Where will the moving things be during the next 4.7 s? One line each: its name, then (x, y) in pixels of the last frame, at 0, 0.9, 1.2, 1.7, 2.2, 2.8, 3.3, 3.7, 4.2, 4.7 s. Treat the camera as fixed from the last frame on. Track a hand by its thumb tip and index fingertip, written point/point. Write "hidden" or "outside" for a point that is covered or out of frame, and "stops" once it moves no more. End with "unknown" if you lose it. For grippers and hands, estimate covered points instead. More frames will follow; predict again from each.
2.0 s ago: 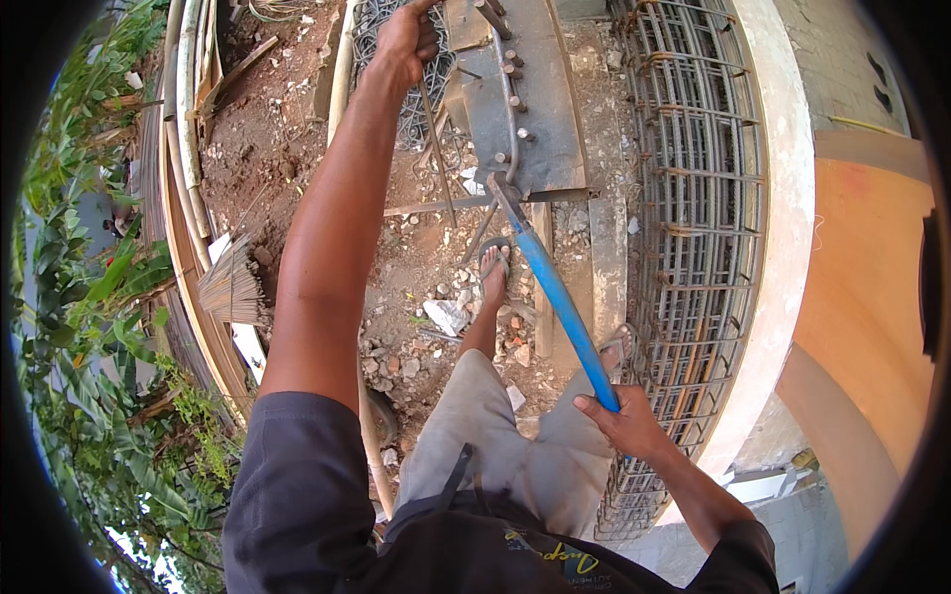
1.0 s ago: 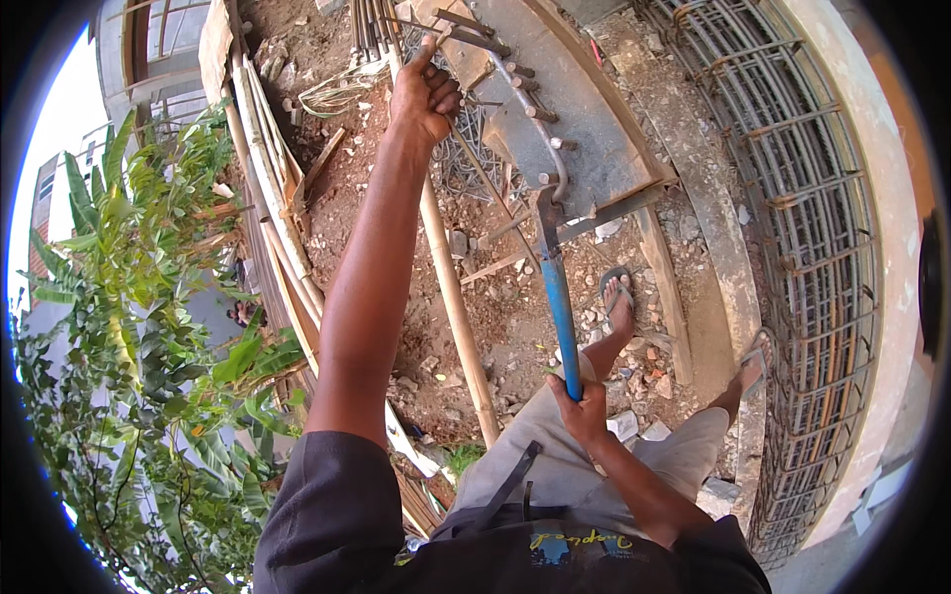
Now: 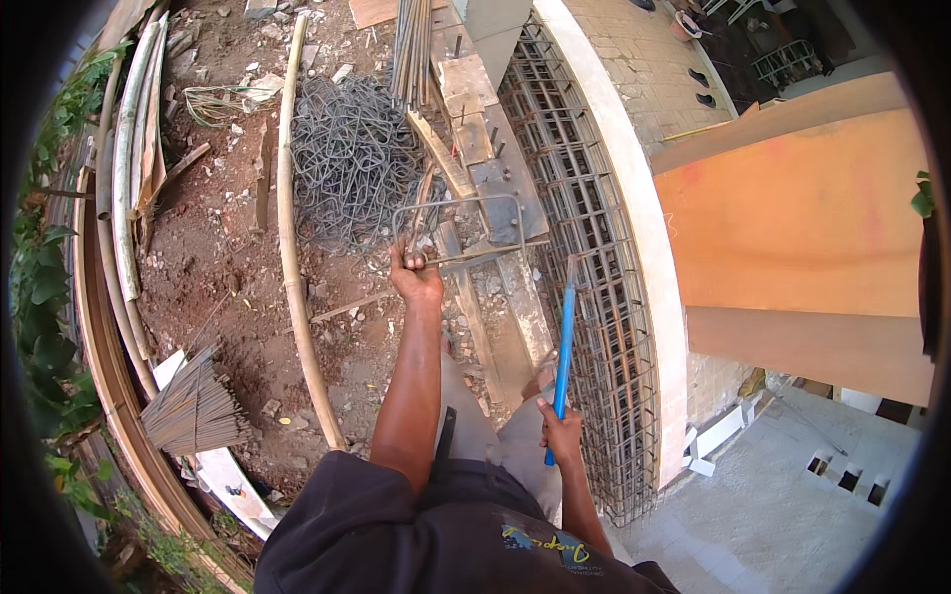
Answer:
blue-handled rebar bending lever: (565, 353) (578, 259) (577, 251) (568, 261) (539, 291) (547, 289) (546, 292) (550, 291) (531, 303) (467, 347)
steel rebar piece: (475, 199) (456, 189) (457, 187) (466, 185) (468, 177) (467, 183) (464, 183) (463, 184) (462, 183) (448, 184)
left hand: (387, 250)/(399, 238) (388, 201)/(388, 221) (389, 198)/(386, 220) (453, 193)/(424, 209) (450, 187)/(418, 206) (457, 193)/(425, 212) (456, 192)/(424, 209) (454, 193)/(423, 210) (454, 193)/(426, 212) (444, 190)/(425, 209)
right hand: (540, 402)/(545, 418) (622, 272)/(638, 289) (622, 258)/(640, 266) (611, 277)/(631, 287) (572, 329)/(588, 348) (587, 329)/(597, 335) (588, 333)/(601, 341) (590, 332)/(603, 341) (574, 354)/(591, 363) (496, 387)/(493, 389)

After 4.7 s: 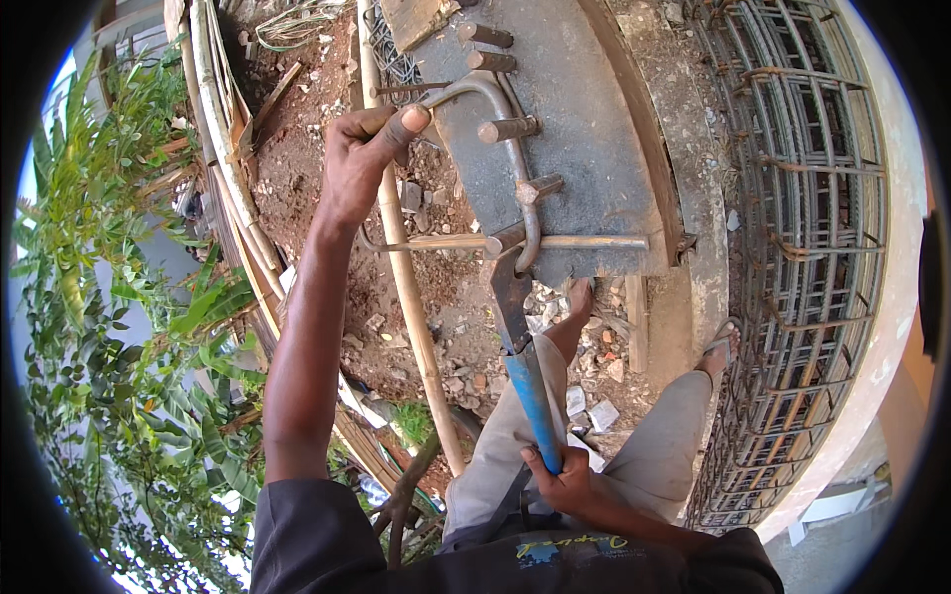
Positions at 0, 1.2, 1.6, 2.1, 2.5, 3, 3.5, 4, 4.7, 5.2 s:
blue-handled rebar bending lever: (526, 371) (517, 310) (677, 461) (619, 494) (605, 460) (700, 438) (765, 351) (759, 343) (672, 359) (680, 412)
steel rebar piece: (453, 89) (466, 72) (336, 195) outside (510, 78) (512, 93) (495, 88) (501, 84) (513, 87) (496, 84)
left hand: (421, 112)/(410, 151) (399, 113)/(389, 160) (354, 343)/(294, 229) (428, 95)/(413, 50) outside/(436, 6) outside/(435, 9) outside/(422, 8) outside/(415, 6) outside outside/(398, 4)
right hand: (523, 457)/(525, 452) (501, 401)/(512, 403) (620, 495)/(616, 503) (564, 511)/(560, 522) (541, 518)/(548, 519) (701, 543)/(714, 553) (828, 458)/(855, 458) (818, 456)/(850, 455) (696, 454)/(715, 475) (699, 534)/(730, 531)

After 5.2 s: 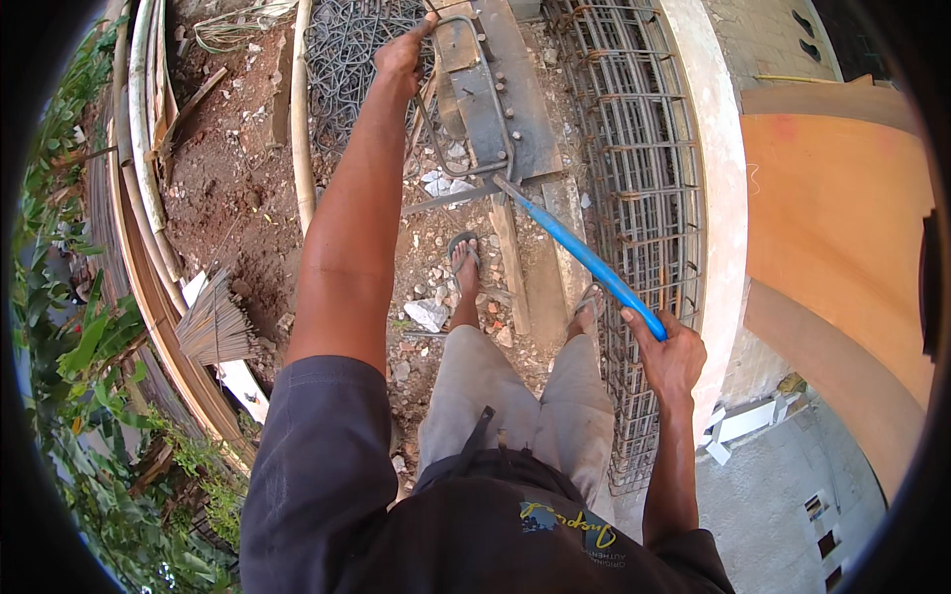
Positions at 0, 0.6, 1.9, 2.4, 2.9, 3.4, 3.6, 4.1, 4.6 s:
blue-handled rebar bending lever: (585, 257) (586, 269) (447, 292) (465, 242) (612, 355) (576, 364) (568, 374) (557, 381) (552, 352)
steel rebar piece: (467, 101) (466, 104) (440, 117) (437, 90) (323, 251) hidden hidden hidden hidden
left hand: (437, 19)/(421, 41) (439, 24)/(417, 47) (415, 20)/(404, 48) (402, 19)/(410, 36) (249, 174)/(283, 176) outside/(333, 5) outside outside/(374, 1) (393, 13)/(414, 28)
right hand: (630, 320)/(649, 327) (628, 345)/(647, 357) (446, 356)/(444, 358) (459, 317)/(462, 326) (577, 384)/(575, 396) (544, 408)/(543, 420) (536, 422)/(538, 436) (526, 428)/(529, 442) (533, 402)/(551, 408)

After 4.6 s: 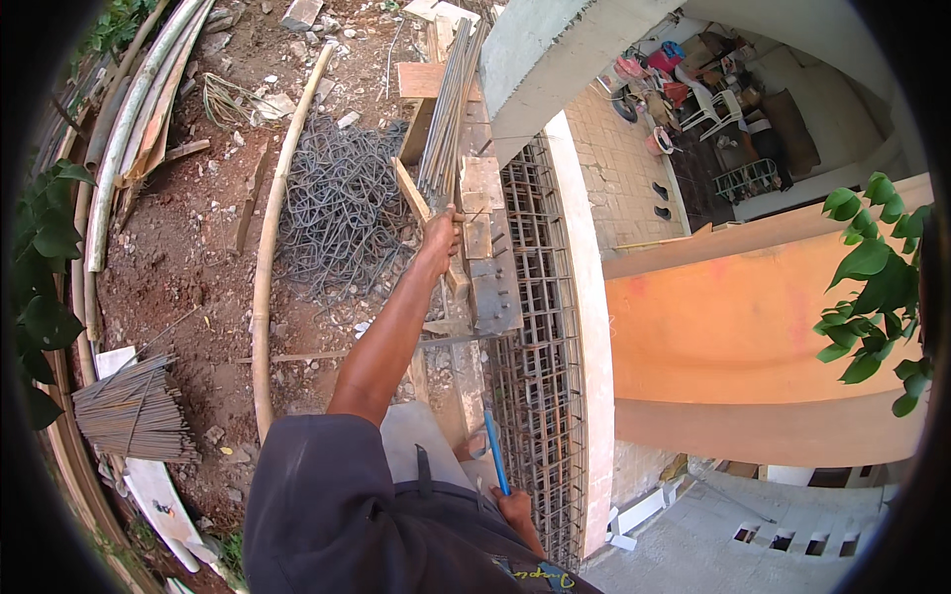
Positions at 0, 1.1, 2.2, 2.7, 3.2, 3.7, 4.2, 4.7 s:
blue-handled rebar bending lever: (496, 453) (550, 467) (521, 460) (554, 391) (550, 345) (539, 350) (542, 351) (511, 387)
steel rebar piece: (453, 156) (487, 318) (496, 308) (492, 322) (493, 325) (485, 315) (486, 316) (493, 310)
left hand: (456, 210)/(463, 225) (503, 398)/(509, 407) (509, 388)/(512, 404) (500, 393)/(507, 406) (501, 395)/(508, 409) (497, 397)/(504, 409) (494, 409)/(503, 433) (434, 401)/(420, 424)
right hand: (491, 490)/(501, 495) (549, 494)/(554, 502) (514, 492)/(519, 504) (559, 435)/(559, 438) (582, 360)/(590, 369) (570, 366)/(582, 375) (573, 371)/(584, 377) (521, 421)/(527, 432)

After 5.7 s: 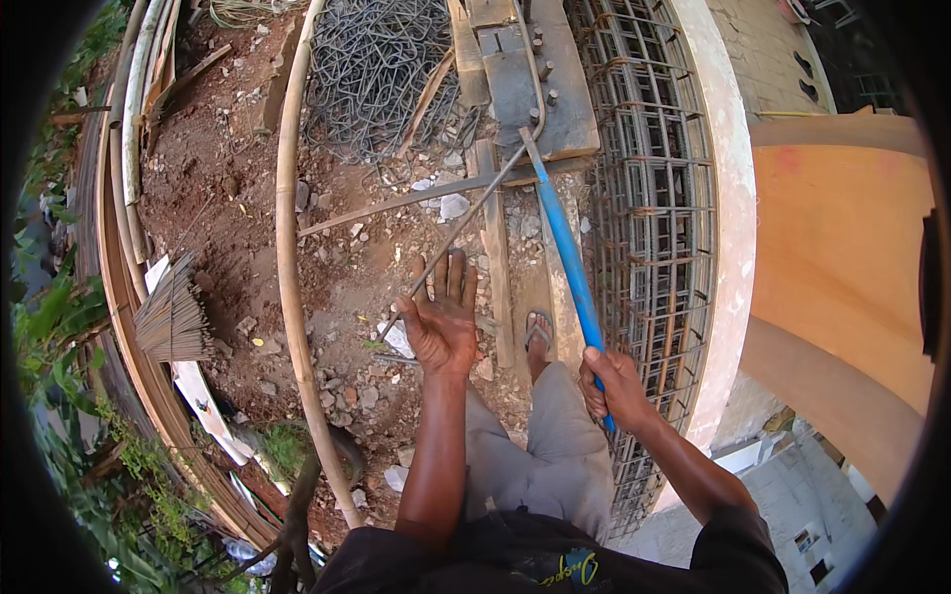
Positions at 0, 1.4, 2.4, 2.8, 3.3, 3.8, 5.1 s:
blue-handled rebar bending lever: (572, 270) (519, 277) (627, 234) (621, 216) (636, 233) (644, 207) (563, 254)
steel rebar piece: (541, 119) (544, 108) (532, 70) (529, 66) (530, 69) (515, 72) (521, 62)
left hand: (403, 289)/(427, 260) (364, 150)/(380, 141) (356, 92)/(363, 95) (393, 87)/(388, 83) (384, 83)/(376, 83) (373, 85)/(371, 86) (460, 244)/(444, 283)
right hand: (589, 349)/(592, 381) (486, 354)/(485, 372) (564, 280)/(573, 265) (566, 248)/(577, 244) (660, 306)/(668, 328) (707, 247)/(726, 278) (589, 326)/(594, 360)

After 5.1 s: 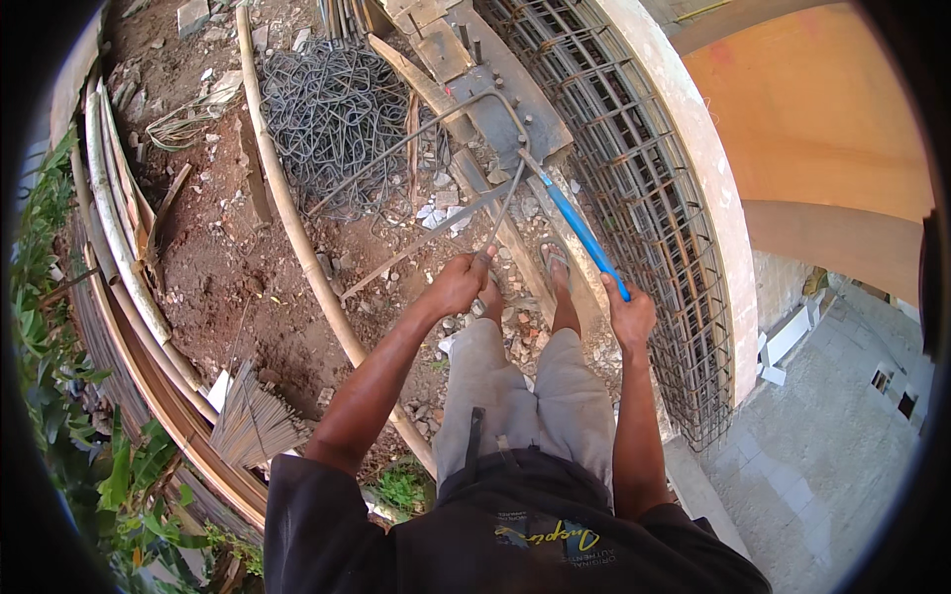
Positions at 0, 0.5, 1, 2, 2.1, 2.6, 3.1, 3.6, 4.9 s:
blue-handled rebar bending lever: (578, 227) (601, 222) (598, 243) (543, 260) (545, 261) (527, 262) (522, 271) (558, 258) (632, 197)
steel rebar piece: (490, 94) (496, 93) (493, 89) (492, 93) (496, 91) (500, 90) (497, 93) (492, 93) (471, 52)
left hand: (504, 250)/(501, 284) (506, 245)/(504, 275) (500, 246)/(488, 267) (479, 191)/(417, 132) (478, 188)/(418, 127) (441, 186)/(430, 128) (426, 186)/(436, 127) (466, 209)/(462, 196) (422, 47)/(430, 61)
right hand: (619, 273)/(632, 296) (638, 272)/(652, 298) (628, 293)/(638, 313) (541, 326)/(542, 352) (540, 328)/(540, 353) (500, 330)/(501, 356) (489, 329)/(489, 357) (547, 330)/(555, 349) (682, 235)/(699, 249)

